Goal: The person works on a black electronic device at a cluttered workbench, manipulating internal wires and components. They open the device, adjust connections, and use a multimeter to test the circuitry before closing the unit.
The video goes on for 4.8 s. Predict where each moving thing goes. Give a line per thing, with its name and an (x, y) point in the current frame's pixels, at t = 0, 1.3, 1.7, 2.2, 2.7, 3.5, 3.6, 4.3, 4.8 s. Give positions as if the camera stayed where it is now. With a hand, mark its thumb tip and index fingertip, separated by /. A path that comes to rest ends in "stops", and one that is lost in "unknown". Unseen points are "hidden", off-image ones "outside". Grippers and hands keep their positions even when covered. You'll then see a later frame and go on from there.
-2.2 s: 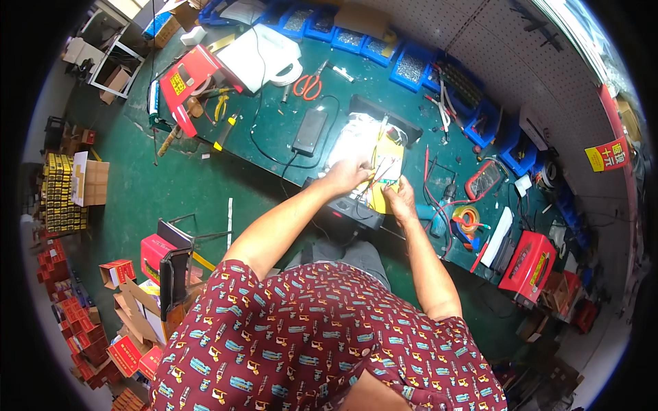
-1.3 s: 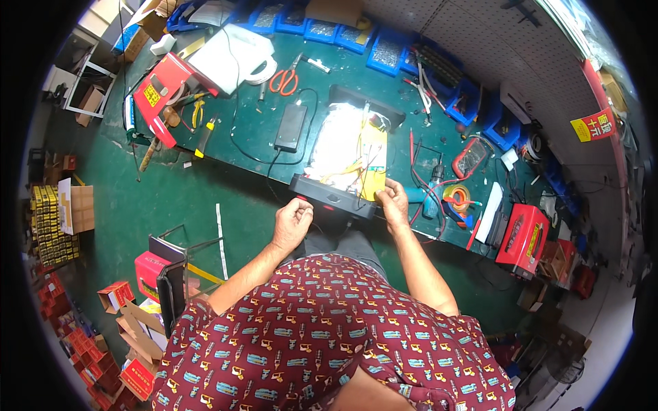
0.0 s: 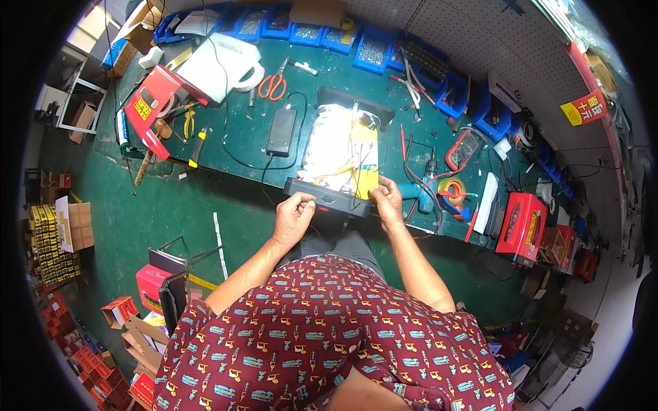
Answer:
left hand: (312, 203)/(312, 200) (349, 162)/(343, 159) (348, 160)/(342, 157) (349, 159)/(343, 159) (347, 161)/(343, 159) (346, 161)/(343, 158) (346, 160)/(344, 156) (338, 160)/(336, 154) (319, 149)/(315, 149)
right hand: (372, 190)/(376, 177) (364, 159)/(367, 153) (362, 157)/(360, 149) (363, 157)/(361, 150) (362, 157)/(361, 152) (364, 158)/(361, 151) (363, 158)/(360, 151) (370, 159)/(367, 153) (371, 160)/(368, 152)

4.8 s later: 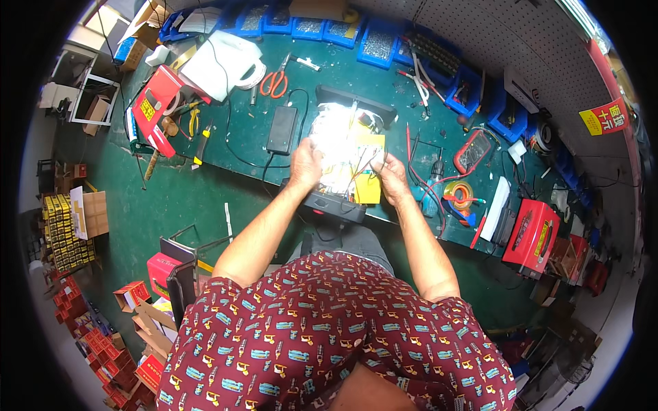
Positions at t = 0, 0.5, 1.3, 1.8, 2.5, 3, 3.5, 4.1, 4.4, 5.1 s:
yellow card with small circuit board: (368, 167) (366, 168) (365, 167) (367, 167) (366, 168) (364, 173) (363, 153) stops
left hand: (317, 149)/(314, 149) (313, 134)/(313, 136) (322, 151)/(324, 136) (328, 157)/(330, 147) (326, 159)/(336, 150) (330, 158)/(337, 151) (333, 158)/(331, 151) stops
right hand: (370, 162)/(368, 153) (371, 162)/(369, 155) (369, 162)/(367, 155) (375, 167)/(379, 160) (402, 172)/(399, 164) (357, 162)/(356, 153) (355, 168)/(352, 155) (355, 169)/(351, 153) (355, 168)/(351, 153) (347, 171)/(345, 160)

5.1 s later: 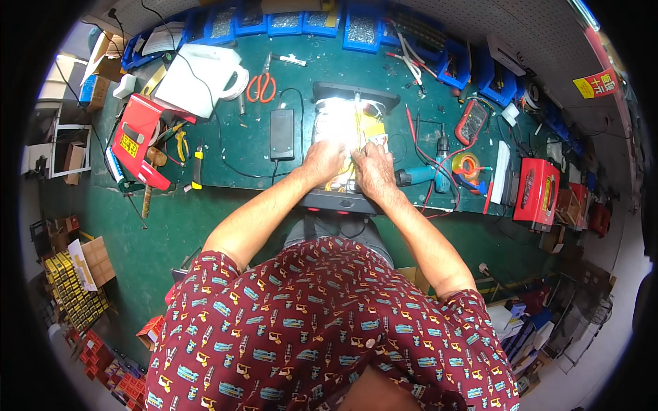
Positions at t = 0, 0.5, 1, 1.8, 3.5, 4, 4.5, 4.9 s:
yellow card with small circuit board: (374, 144) (377, 157) (375, 155) (373, 160) (430, 125) (430, 114) stops
left hand: (344, 156)/(340, 150) (339, 152)/(337, 146) (362, 142)/(360, 138) (377, 139)/(370, 135) (344, 156)/(341, 153) (366, 140)/(362, 142) (332, 177)/(331, 173) (336, 179)/(334, 172)
right hand: (360, 164)/(355, 154) (401, 157)/(401, 146) (382, 152)/(381, 147) (374, 147)/(372, 143) (440, 125)/(448, 116) (365, 151)/(368, 131) (379, 139)/(377, 131) (375, 134)/(371, 132)

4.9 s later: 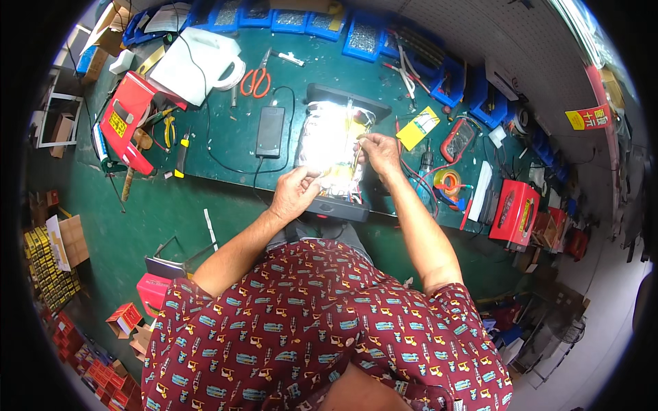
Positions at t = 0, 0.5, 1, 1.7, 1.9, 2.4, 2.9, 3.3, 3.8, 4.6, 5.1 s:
black power adapter cable: (257, 183) (257, 183) (257, 183) (257, 183) (257, 183) (257, 183) (290, 218) (308, 229) (312, 230) (298, 221) (271, 178)
left hand: (318, 183)/(317, 176) (318, 185)/(320, 176) (320, 185)/(322, 175) (319, 185)/(322, 176) (319, 185)/(322, 176) (309, 173)/(312, 167) (271, 197)/(272, 195) (273, 198)/(274, 195) (284, 212)/(285, 209) (341, 222)/(340, 222) (341, 221)/(343, 224)
right hand: (361, 141)/(357, 139) (361, 139)/(357, 142) (362, 139)/(359, 144) (362, 139)/(360, 145) (362, 139)/(362, 144) (361, 137)/(365, 143) (373, 214)/(368, 217) (345, 213)/(340, 212) (339, 209)/(333, 206) (366, 225)/(359, 220) (366, 202)/(360, 202)

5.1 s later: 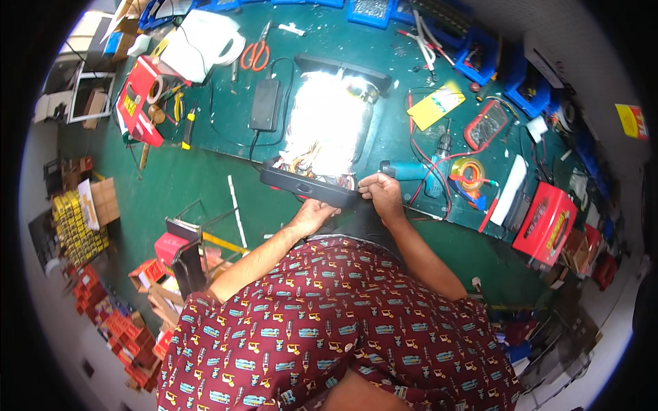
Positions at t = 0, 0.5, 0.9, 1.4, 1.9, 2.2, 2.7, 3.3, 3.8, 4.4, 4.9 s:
black battery device with silver-wrapped cells: (327, 132) (327, 132) (327, 132) (327, 132) (327, 132) (327, 132) (320, 130) (329, 123) (329, 120) (338, 97) (341, 91)
black power adapter cable: (253, 154) (271, 134) (272, 130) (272, 127) (276, 118) (275, 112) (289, 205) stops
left hand: (338, 203)/(342, 207) (332, 217)/(335, 208) (325, 225)/(326, 221) (321, 226)/(314, 217) (326, 223)/(323, 216) (327, 214)/(331, 208) (323, 206)/(321, 203) (289, 171)/(286, 152) (282, 130)/(276, 113) (290, 88)/(285, 86) (295, 104)/(285, 75)
right hand: (369, 185)/(361, 184) (360, 195)/(351, 188) (357, 204)/(341, 195) (355, 204)/(338, 194) (355, 205)/(338, 197) (354, 200)/(336, 194) (353, 200)/(352, 172) (351, 191)/(362, 166) (369, 141)/(385, 128) (391, 105)/(401, 104) (398, 92)/(403, 99)

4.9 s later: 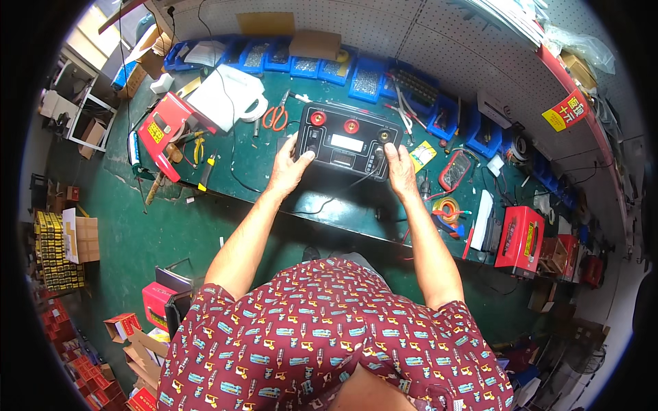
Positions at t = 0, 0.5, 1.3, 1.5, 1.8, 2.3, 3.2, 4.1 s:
left hand: (313, 154)/(305, 133) (315, 143)/(306, 128) stops

